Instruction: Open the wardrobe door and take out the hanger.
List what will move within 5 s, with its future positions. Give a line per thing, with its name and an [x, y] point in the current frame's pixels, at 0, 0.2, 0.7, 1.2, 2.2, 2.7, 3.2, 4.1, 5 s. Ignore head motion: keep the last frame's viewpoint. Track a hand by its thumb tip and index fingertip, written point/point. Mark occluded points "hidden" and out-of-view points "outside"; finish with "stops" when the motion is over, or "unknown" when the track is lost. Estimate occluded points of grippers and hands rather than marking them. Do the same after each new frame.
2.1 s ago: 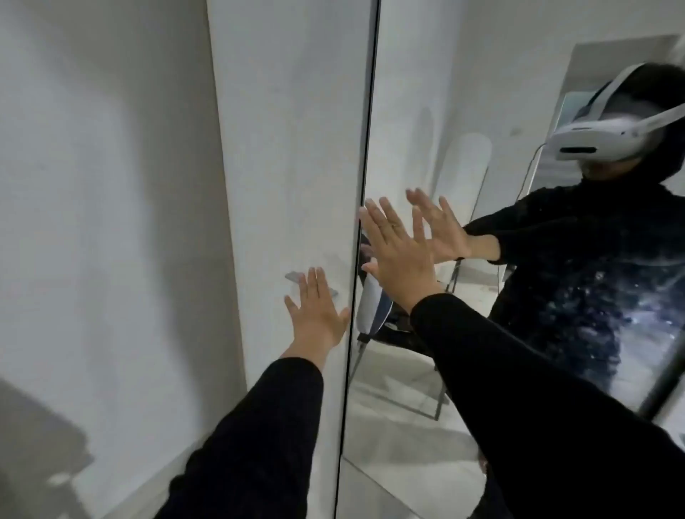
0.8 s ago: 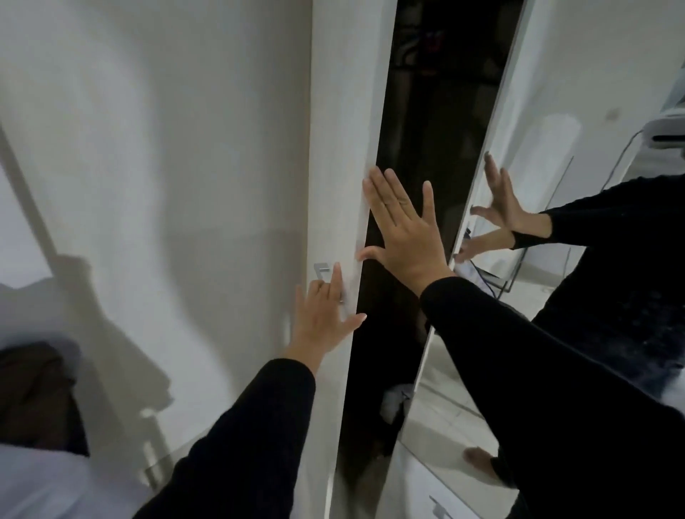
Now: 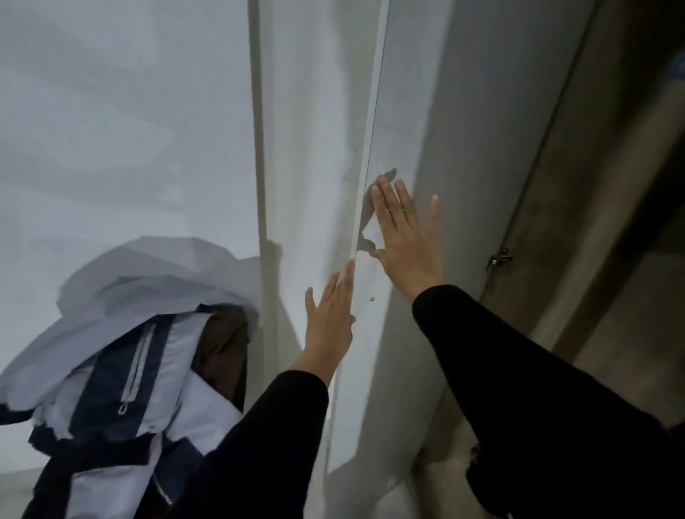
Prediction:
white wardrobe door: [444, 230] [436, 214] [428, 201] [436, 200] [407, 218] stops
blue plastic hanger: hidden hidden hidden hidden outside outside outside outside [653, 46]
left hand: [352, 311]/[345, 259] [334, 290]/[328, 241] [338, 272]/[320, 221] [347, 252]/[341, 210] [603, 155]/[604, 100] outside/[681, 31] outside [669, 62]/[676, 57] [565, 94]/[569, 93]
right hand: [371, 245]/[384, 183] [352, 230]/[361, 172] [345, 214]/[350, 170] [361, 208]/[371, 166] outside outside outside outside outside

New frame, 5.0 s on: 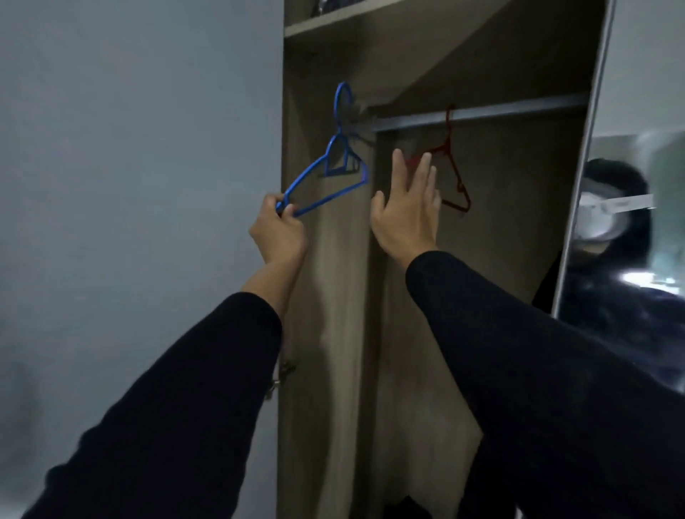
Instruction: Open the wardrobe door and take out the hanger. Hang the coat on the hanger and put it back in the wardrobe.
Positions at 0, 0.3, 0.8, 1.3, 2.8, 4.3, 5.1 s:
blue plastic hanger: [337, 166] [280, 197] outside hidden hidden hidden hidden
left hand: [285, 206]/[288, 204] [183, 230]/[187, 219] unknown
right hand: [381, 193]/[402, 150] [315, 209]/[342, 172] [4, 289]/[71, 301] unknown

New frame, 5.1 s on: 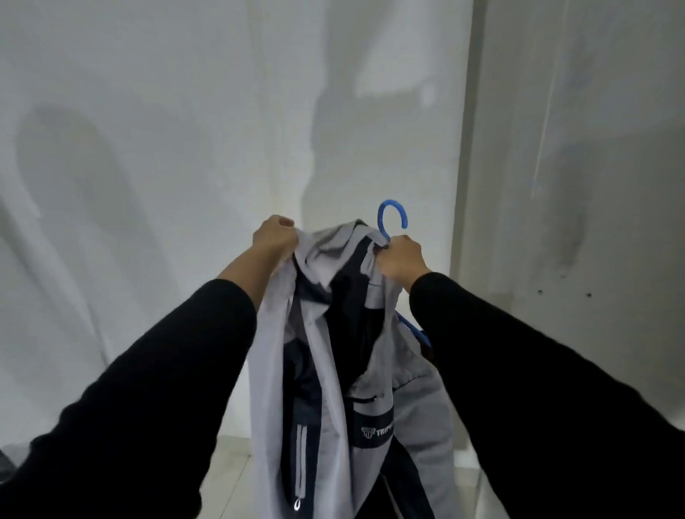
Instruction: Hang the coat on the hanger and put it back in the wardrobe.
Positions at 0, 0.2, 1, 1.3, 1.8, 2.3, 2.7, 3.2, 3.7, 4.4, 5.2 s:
blue plastic hanger: [385, 244] [370, 238] [369, 251] [385, 268] [430, 266] [409, 261] [389, 265] [351, 262] [334, 263] [340, 255] [319, 248]
grey and navy jacket: [342, 380] [323, 393] [265, 389] [264, 370] [289, 384] [280, 383] [273, 380] [250, 379] [225, 378] [259, 361] [270, 349]
left hand: [285, 233]/[290, 227] [356, 243]/[354, 268] [303, 250]/[305, 248] [309, 216]/[304, 226] [315, 233]/[306, 242] [322, 238]/[306, 245] [354, 219]/[352, 233] [354, 210]/[347, 229] [325, 208]/[305, 230] [341, 201]/[313, 222] [325, 204]/[293, 205]
right hand: [381, 247]/[385, 260] [374, 237]/[373, 244] [365, 251]/[365, 253] [370, 223]/[378, 248] [430, 212]/[426, 244] [399, 209]/[403, 241] [381, 216]/[388, 246] [362, 214]/[356, 241] [334, 268]/[326, 283] [375, 277]/[381, 280] [425, 259]/[416, 263]

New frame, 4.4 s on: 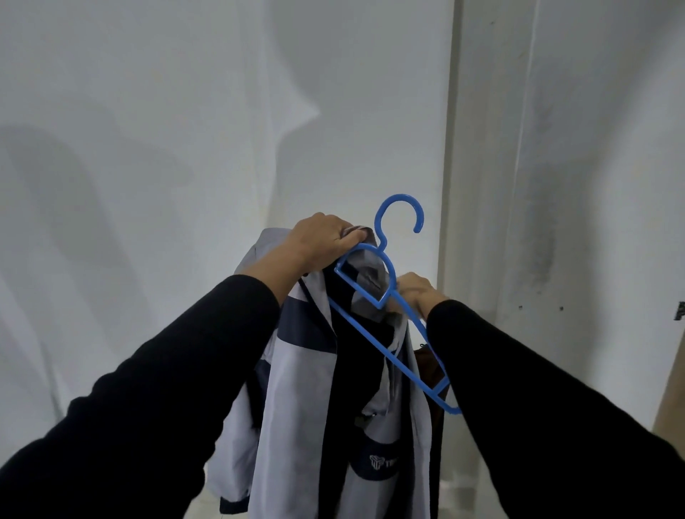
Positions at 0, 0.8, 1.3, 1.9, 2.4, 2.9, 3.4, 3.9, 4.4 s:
blue plastic hanger: [364, 280] [337, 274] [354, 255] [349, 251] [376, 238] [376, 237] [374, 217] [377, 215] [452, 224]
grey and navy jacket: [326, 385] [331, 374] [345, 385] [352, 384] [362, 373] [357, 370] [360, 354] [354, 352] [405, 366]
left hand: [364, 230]/[338, 249] [343, 232]/[310, 233] [345, 211]/[317, 223] [322, 216]/[318, 230] [321, 260]/[323, 248] [351, 228]/[337, 236] [339, 190]/[326, 201] [356, 190]/[336, 208] [425, 190]/[403, 207]
right hand: [389, 300]/[397, 303] [436, 282]/[429, 285] [413, 264]/[412, 276] [380, 251]/[382, 256] [411, 227]/[404, 223] [407, 224]/[400, 228] [404, 220]/[400, 235] [388, 237]/[392, 251] [483, 207]/[490, 207]

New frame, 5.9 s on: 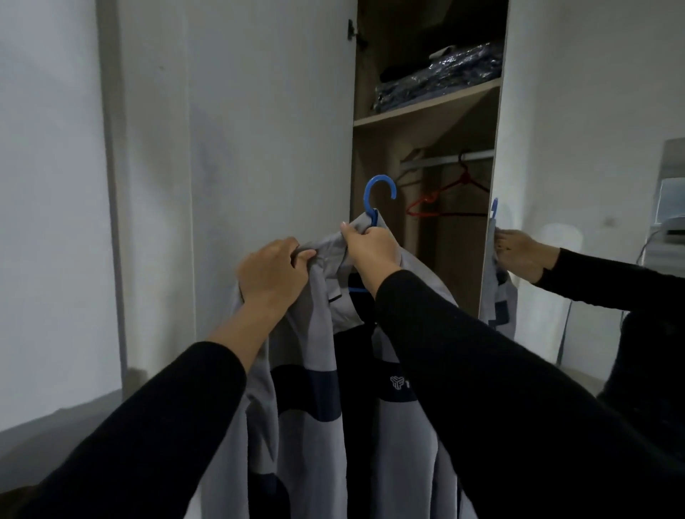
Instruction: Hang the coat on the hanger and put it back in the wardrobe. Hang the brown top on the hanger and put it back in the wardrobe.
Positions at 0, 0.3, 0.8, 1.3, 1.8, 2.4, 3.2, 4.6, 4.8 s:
blue plastic hanger: [362, 262] [320, 246] [306, 220] [356, 204] [388, 199] [396, 198] [421, 178] stops
grey and navy jacket: [342, 396] [333, 364] [343, 324] [382, 286] [407, 271] [425, 271] [424, 276] stops
red plastic hanger: [462, 197] [462, 197] [462, 197] [462, 197] [463, 197] [474, 197] [467, 183] [319, 255] [277, 275]
left hand: [306, 245]/[290, 258] [304, 240]/[287, 252] [319, 218]/[313, 227] [359, 195]/[353, 200] [388, 188]/[385, 195] [401, 189]/[397, 198] [406, 184]/[404, 195] [244, 242]/[249, 250] [189, 264]/[195, 265]
right hand: [344, 223]/[348, 242] [339, 229]/[343, 234] [345, 217]/[343, 222] [406, 195]/[413, 193] [421, 184]/[425, 185] [437, 200]/[430, 202] [432, 193]/[429, 188] [326, 234]/[331, 246] [288, 252]/[291, 262]

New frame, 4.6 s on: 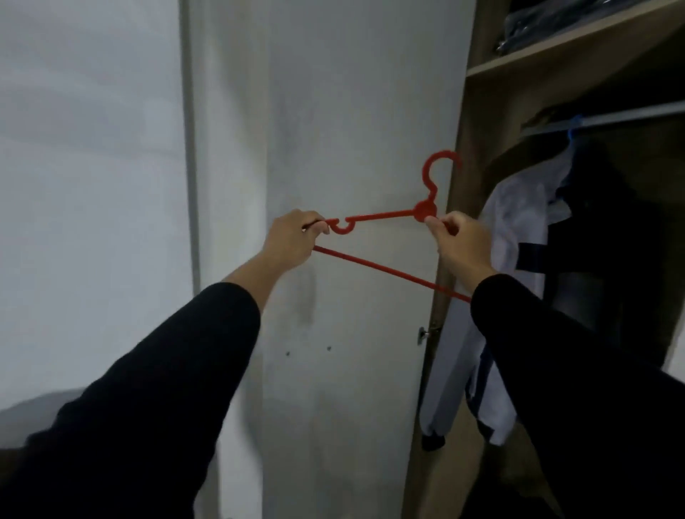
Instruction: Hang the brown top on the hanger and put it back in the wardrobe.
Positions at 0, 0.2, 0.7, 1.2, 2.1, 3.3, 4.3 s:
red plastic hanger: [412, 241] [363, 267] [205, 390] [146, 416] [199, 371] outside outside
left hand: [322, 219]/[328, 230] [258, 242]/[265, 244] [62, 341]/[67, 337] [39, 452]/[38, 452] [160, 421]/[155, 436] outside [36, 363]/[54, 405]
right hand: [428, 215]/[432, 230] [377, 236]/[380, 249] [225, 315]/[225, 317] [190, 350]/[194, 350] [212, 344]/[212, 354] outside [101, 221]/[125, 208]

